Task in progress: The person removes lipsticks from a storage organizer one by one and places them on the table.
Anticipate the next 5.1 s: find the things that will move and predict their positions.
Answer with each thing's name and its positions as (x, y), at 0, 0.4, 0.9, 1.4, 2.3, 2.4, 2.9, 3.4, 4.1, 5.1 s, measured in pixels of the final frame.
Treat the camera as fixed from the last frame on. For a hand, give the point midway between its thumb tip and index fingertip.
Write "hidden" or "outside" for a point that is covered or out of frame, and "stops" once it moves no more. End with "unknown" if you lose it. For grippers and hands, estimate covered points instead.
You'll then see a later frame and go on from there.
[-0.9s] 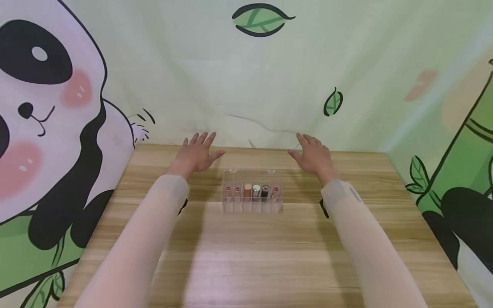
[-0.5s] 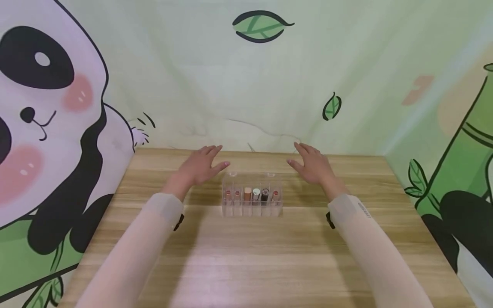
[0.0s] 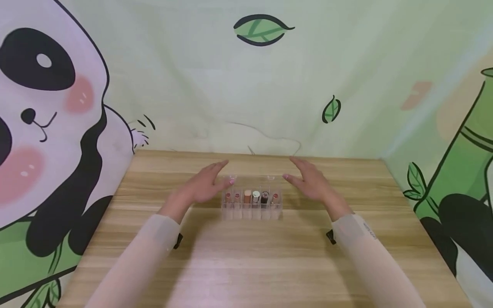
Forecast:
clear and gold lipstick with red top: (275, 199) (275, 199) (275, 199) (275, 199) (274, 200) (275, 199) (275, 198) (276, 195) (278, 190) (282, 184)
left hand: (230, 168) (235, 178) (237, 186) stops
right hand: (281, 165) (273, 179) (268, 188) (267, 191) (267, 191) (267, 191) (269, 189) (270, 185) (272, 181) (276, 174)

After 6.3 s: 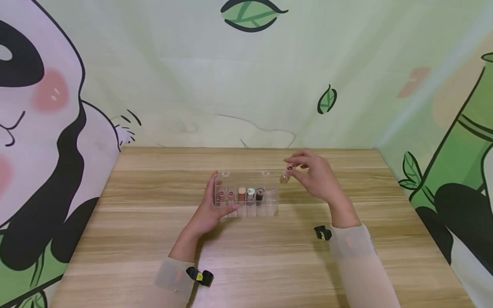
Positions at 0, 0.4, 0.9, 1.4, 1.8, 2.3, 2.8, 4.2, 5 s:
clear and gold lipstick with red top: (287, 175) (288, 175) (287, 178) (286, 181) (285, 184) (283, 185) stops
right hand: (280, 166) (282, 166) (281, 169) (279, 172) (278, 174) (277, 176) stops

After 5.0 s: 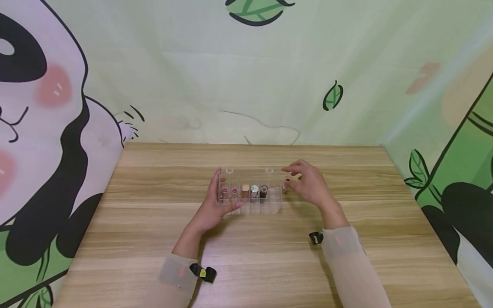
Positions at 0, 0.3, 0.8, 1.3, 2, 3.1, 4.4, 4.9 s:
right hand: (278, 175) (276, 178) (270, 181) (265, 184) (259, 186) (256, 188) (259, 185) (261, 183)

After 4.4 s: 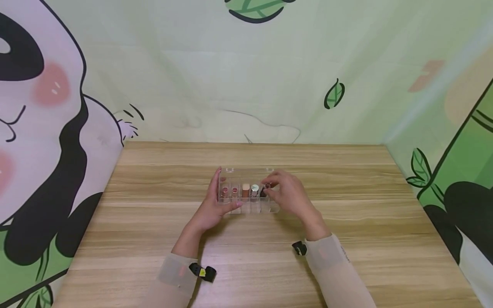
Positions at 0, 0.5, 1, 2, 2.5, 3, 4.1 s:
black lipstick with silver top: (265, 191) (267, 188) (269, 187) (270, 185) (273, 182) (277, 178) (288, 171)
right hand: (259, 185) (262, 182) (266, 181) (268, 180) (272, 175) (276, 172) (288, 165)

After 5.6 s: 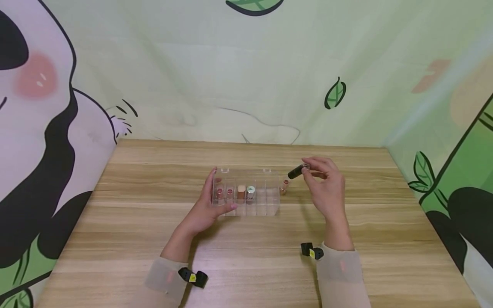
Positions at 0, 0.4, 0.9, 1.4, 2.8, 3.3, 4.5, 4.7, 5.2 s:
black lipstick with silver top: (298, 171) (300, 172) (300, 173) (300, 174) (296, 181) (294, 183) (293, 187) stops
right hand: (296, 164) (297, 164) (297, 164) (297, 165) (290, 171) (288, 173) (286, 178) stops

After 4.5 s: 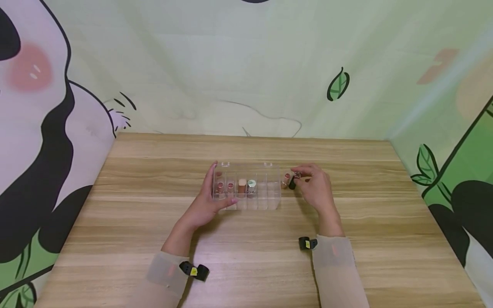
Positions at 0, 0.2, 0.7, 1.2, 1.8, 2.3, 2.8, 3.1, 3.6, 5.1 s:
right hand: (287, 173) (288, 173) (287, 173) (287, 172) (287, 171) (287, 169) (285, 169) (284, 168) (281, 168) (263, 176)

